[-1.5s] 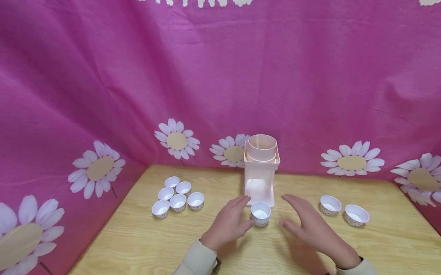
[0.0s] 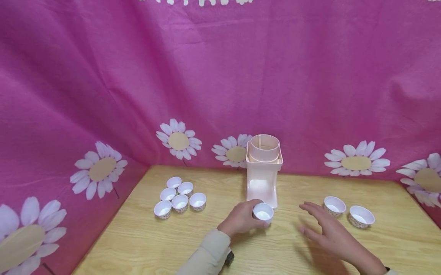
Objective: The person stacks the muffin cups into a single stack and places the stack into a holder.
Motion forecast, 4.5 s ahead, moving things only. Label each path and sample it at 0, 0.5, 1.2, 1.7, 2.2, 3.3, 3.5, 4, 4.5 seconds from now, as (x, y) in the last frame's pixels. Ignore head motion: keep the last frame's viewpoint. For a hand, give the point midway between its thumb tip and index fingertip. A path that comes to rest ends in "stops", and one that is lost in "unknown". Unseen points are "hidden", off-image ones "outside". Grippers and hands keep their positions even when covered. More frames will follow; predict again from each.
white patterned muffin cup: (361, 217) (361, 217) (361, 217) (361, 217) (361, 217) (361, 216) (360, 217) (362, 215) (365, 209)
right hand: (299, 213) (305, 211) (321, 206) (341, 199) (355, 204) (356, 210) (356, 210) (356, 206) (359, 203)

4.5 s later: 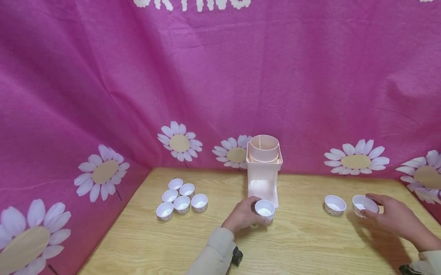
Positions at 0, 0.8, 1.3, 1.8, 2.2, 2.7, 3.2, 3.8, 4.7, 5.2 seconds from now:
white patterned muffin cup: (365, 206) (343, 198) (332, 199) (318, 198) (311, 197) (302, 198) (292, 199) (277, 200) (265, 204) (265, 206)
right hand: (359, 201) (338, 193) (327, 194) (313, 194) (308, 193) (299, 194) (289, 194) (276, 196) (265, 199) (266, 201)

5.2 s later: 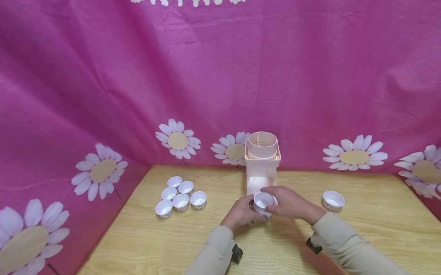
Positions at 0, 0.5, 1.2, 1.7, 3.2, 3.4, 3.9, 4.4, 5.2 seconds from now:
right hand: (264, 197) (264, 197) (288, 192) (310, 184) (330, 194) stops

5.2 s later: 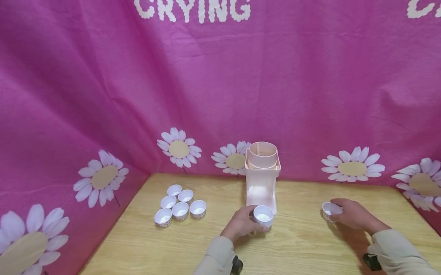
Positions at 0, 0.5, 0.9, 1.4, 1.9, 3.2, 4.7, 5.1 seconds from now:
white patterned muffin cup: (332, 212) (332, 211) (327, 209) (326, 208) (316, 207) (282, 203) (264, 208) (263, 210)
right hand: (328, 205) (327, 205) (323, 203) (321, 203) (312, 203) (280, 199) (263, 203) (263, 205)

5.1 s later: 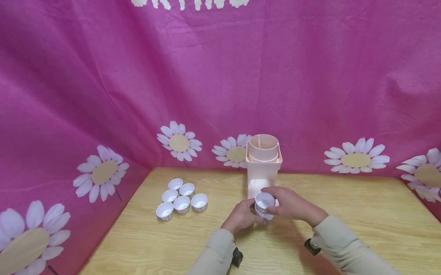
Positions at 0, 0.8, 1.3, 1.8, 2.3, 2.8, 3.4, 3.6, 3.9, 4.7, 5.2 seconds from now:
left hand: (267, 210) (267, 210) (258, 208) (254, 204) (247, 209) (236, 215) (237, 219) (235, 219) (220, 210) (208, 197) (209, 198)
right hand: (264, 198) (272, 201) (279, 207) (280, 209) (273, 205) (264, 205) (261, 208) stops

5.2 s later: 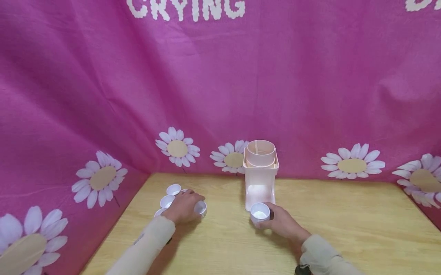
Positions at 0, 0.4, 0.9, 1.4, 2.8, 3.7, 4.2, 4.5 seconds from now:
white patterned muffin cup: (199, 208) (202, 206) (208, 201) (212, 198) (243, 198) (258, 206) (260, 209) (260, 209)
left hand: (207, 204) (208, 202) (215, 197) (218, 194) (250, 194) (264, 202) stops

